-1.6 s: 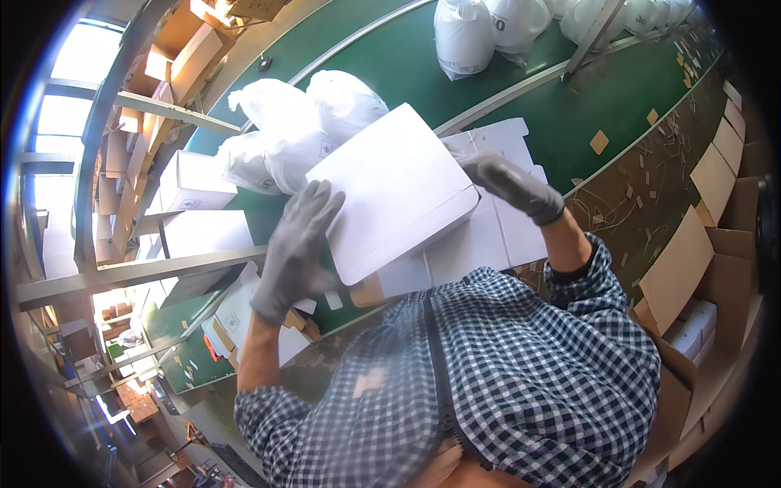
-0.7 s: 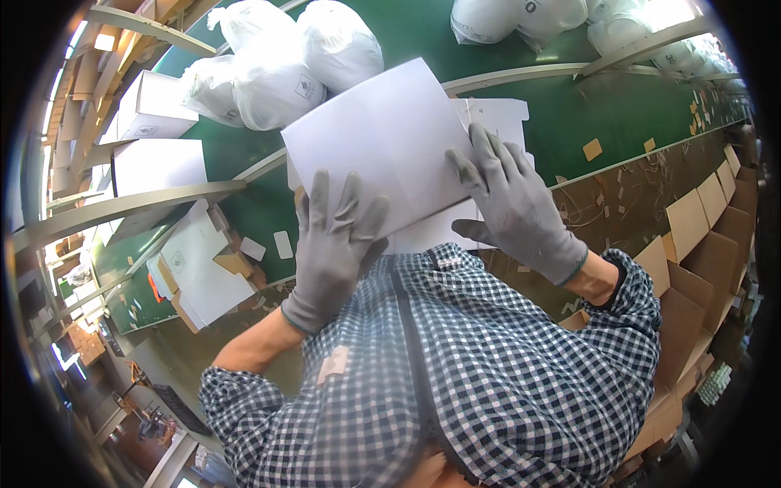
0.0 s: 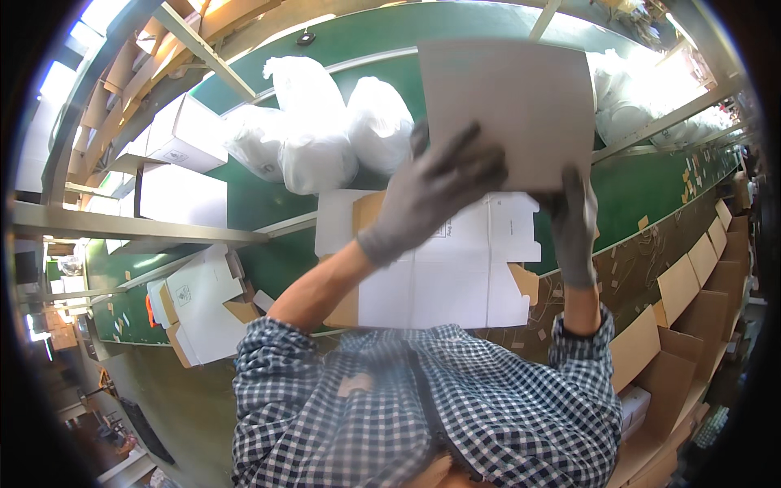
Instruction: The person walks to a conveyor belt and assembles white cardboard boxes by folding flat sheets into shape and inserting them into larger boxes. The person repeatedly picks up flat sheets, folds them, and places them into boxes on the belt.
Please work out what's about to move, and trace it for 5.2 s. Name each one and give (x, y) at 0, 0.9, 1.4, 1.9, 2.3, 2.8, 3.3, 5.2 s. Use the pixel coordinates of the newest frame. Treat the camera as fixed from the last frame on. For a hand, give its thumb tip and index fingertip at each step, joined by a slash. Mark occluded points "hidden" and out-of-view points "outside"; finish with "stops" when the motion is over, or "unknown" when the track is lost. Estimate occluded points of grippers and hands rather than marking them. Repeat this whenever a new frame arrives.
white cardboard box: (506, 116) (410, 64) stops
white folding cardboard box: (433, 262) (436, 259) (436, 259) (497, 243) (496, 251) (540, 251) (620, 253) hidden
stack of flat white box sheets: (433, 268) (435, 264) (437, 264) (512, 248) (546, 234) (620, 258) (684, 258) (507, 227)
left hand: (470, 195)/(500, 172) (398, 243)/(387, 214) (470, 208)/(453, 195) (497, 157)/(491, 165) (391, 159)/(397, 140) (401, 131)/(401, 89) outside unknown
right hand: (570, 168)/(550, 150) (507, 228)/(535, 217) (446, 318)/(447, 311) (517, 307)/(528, 300) (574, 331)/(625, 291) (610, 338)/(651, 311) (605, 326)/(648, 307) (582, 272)/(578, 285)

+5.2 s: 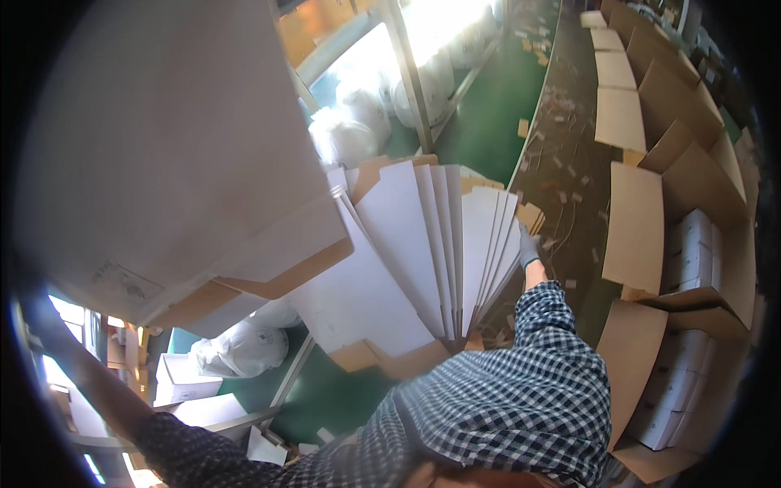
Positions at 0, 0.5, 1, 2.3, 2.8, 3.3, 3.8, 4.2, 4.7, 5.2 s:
white folding cardboard box: hidden hidden hidden (404, 312) (396, 307) (381, 320) (300, 385) (246, 447) (255, 404) (252, 390)
stack of flat white box sheets: (415, 262) (396, 256) (422, 240) (431, 223) stops
white plastic strap: hidden hidden hidden (420, 193) (413, 198) (351, 232) stops
right hand: (518, 218)/(533, 225) (333, 208)/(349, 152) (428, 176)/(443, 153) (498, 186)/(501, 167) (493, 189)/(498, 188) (462, 224)/(461, 212) (389, 399)/(364, 372) (252, 444)/(221, 377) (294, 293)/(274, 275) (258, 385)/(258, 365)

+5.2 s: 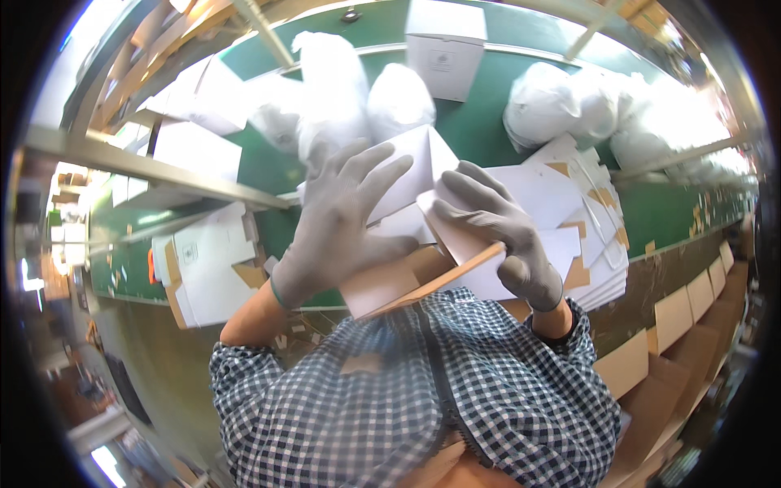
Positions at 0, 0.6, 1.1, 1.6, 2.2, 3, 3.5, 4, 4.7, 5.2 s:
white folding cardboard box: (415, 226) (378, 241) (378, 263) (438, 254) (567, 209) (587, 194) (597, 187) (582, 199) (488, 121) (426, 166)
item wrapped in white plastic bag: (400, 101) (400, 101) (400, 101) (400, 101) (400, 101) (484, 113) (455, 114) (359, 44) (438, 203) (407, 215)
left hand: (400, 228)/(402, 153) (403, 312)/(399, 264) (330, 318)/(303, 283) (332, 360)/(297, 231) (493, 293)/(479, 221) (478, 120)/(473, 100) (452, 100)/(454, 90) (385, 100)/(377, 75) (413, 133)/(437, 118) (318, 137)/(310, 100)
right hand: (488, 256)/(453, 205) (451, 196)/(461, 142) (454, 178)/(422, 198) (559, 227)/(530, 140) (610, 265)/(641, 205) (629, 245)/(632, 235) (626, 248)/(632, 240) (579, 197)/(580, 191) (533, 204)/(530, 192) (491, 213)/(489, 209)

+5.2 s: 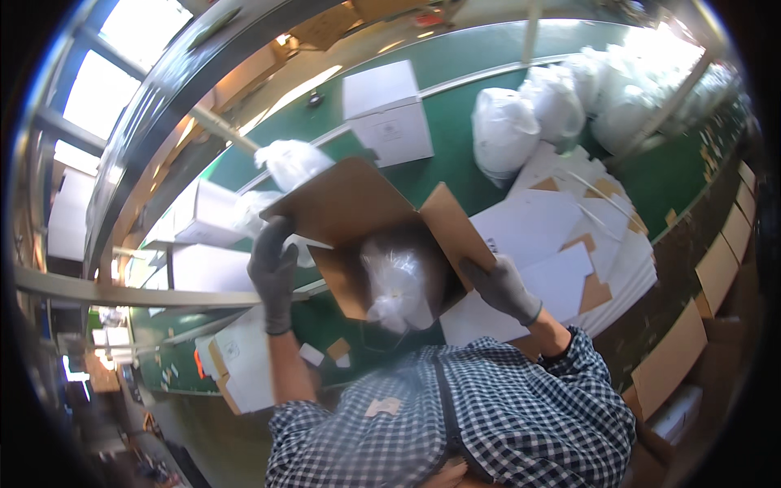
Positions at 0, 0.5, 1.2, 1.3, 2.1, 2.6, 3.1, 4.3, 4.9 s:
white folding cardboard box: (384, 244) (392, 221) (404, 214) (404, 218) (364, 242) (408, 248) (397, 245) (408, 256) (400, 260)
item wrapped in white plastic bag: (397, 283) (399, 288) (376, 238) (377, 235) (388, 259) hidden hidden hidden hidden
left hand: (293, 244)/(277, 216) (379, 241)/(342, 203) (410, 268)/(417, 239) (412, 269)/(422, 239) (289, 271)/(268, 252) (371, 265)/(362, 243) (389, 304)/(374, 265) (410, 310)/(400, 283) (382, 303)/(341, 286)
right hand: (458, 266)/(458, 262) (430, 317)/(410, 277) (468, 257)/(466, 241) (472, 261)/(470, 244) (442, 253)/(436, 236) (463, 255)/(453, 246) (432, 269)/(427, 237) (464, 277)/(442, 249) (448, 297)/(455, 245)

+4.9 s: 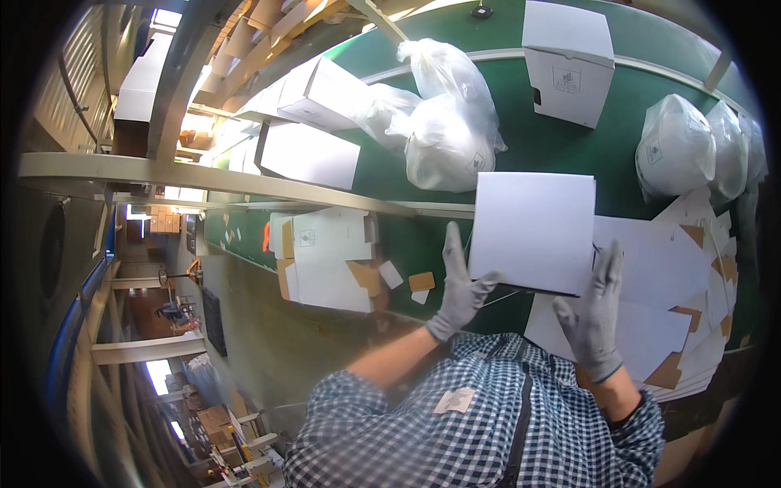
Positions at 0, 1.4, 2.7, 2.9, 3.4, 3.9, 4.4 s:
white folding cardboard box: (533, 232) (578, 99) stops
white folding cardboard box: (622, 299) (622, 299) (610, 337) (613, 339) outside (344, 442) (368, 473)
left hand: (491, 267)/(457, 228) (565, 245)/(552, 202) (559, 297)/(565, 264) (588, 304)/(588, 267) (646, 328)/(676, 201) (522, 317)/(435, 157) (533, 420)/(594, 303)
right hand: (560, 299)/(596, 249) (641, 291)/(672, 306) (650, 397)/(650, 391) (663, 377)/(663, 365) (609, 409)/(614, 408) (551, 375)/(568, 300) (597, 341)/(637, 198)

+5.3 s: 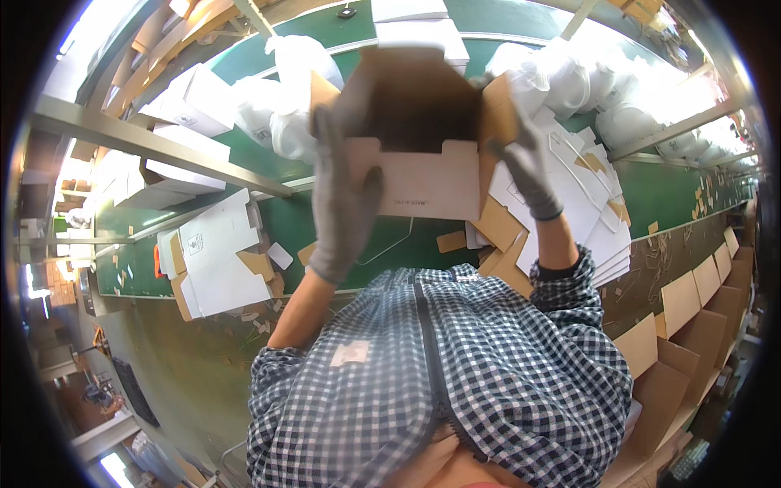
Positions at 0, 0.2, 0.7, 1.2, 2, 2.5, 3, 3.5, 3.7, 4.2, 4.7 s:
white folding cardboard box: (412, 140) (434, 167) (427, 163) (416, 183) (412, 208) (433, 205) (451, 142) (411, 134) (405, 133) (388, 132) (371, 156)
item wrapped in white plastic bag: (297, 128) (297, 128) (297, 128) (297, 128) (297, 128) (297, 128) (308, 130) (316, 234) (376, 171) (404, 199) (389, 175)
left hand: (374, 171)/(344, 114) (396, 195)/(407, 160) (395, 202)/(400, 180) (375, 141)/(332, 105) (324, 174)/(355, 197) (360, 241)/(372, 208) (296, 144)/(277, 138) (257, 222)/(256, 217) (304, 170)/(290, 166) (355, 171)/(349, 155) (356, 181)/(335, 151)
right hand: (494, 139)/(494, 89) (507, 152)/(493, 113) (466, 128)/(473, 107) (475, 149)/(459, 146) (461, 231)/(446, 236) (489, 219)/(502, 187) (509, 171)/(501, 189) (473, 165)/(476, 163) (483, 177)/(486, 159) (478, 180)/(473, 175) (431, 223)/(423, 196)

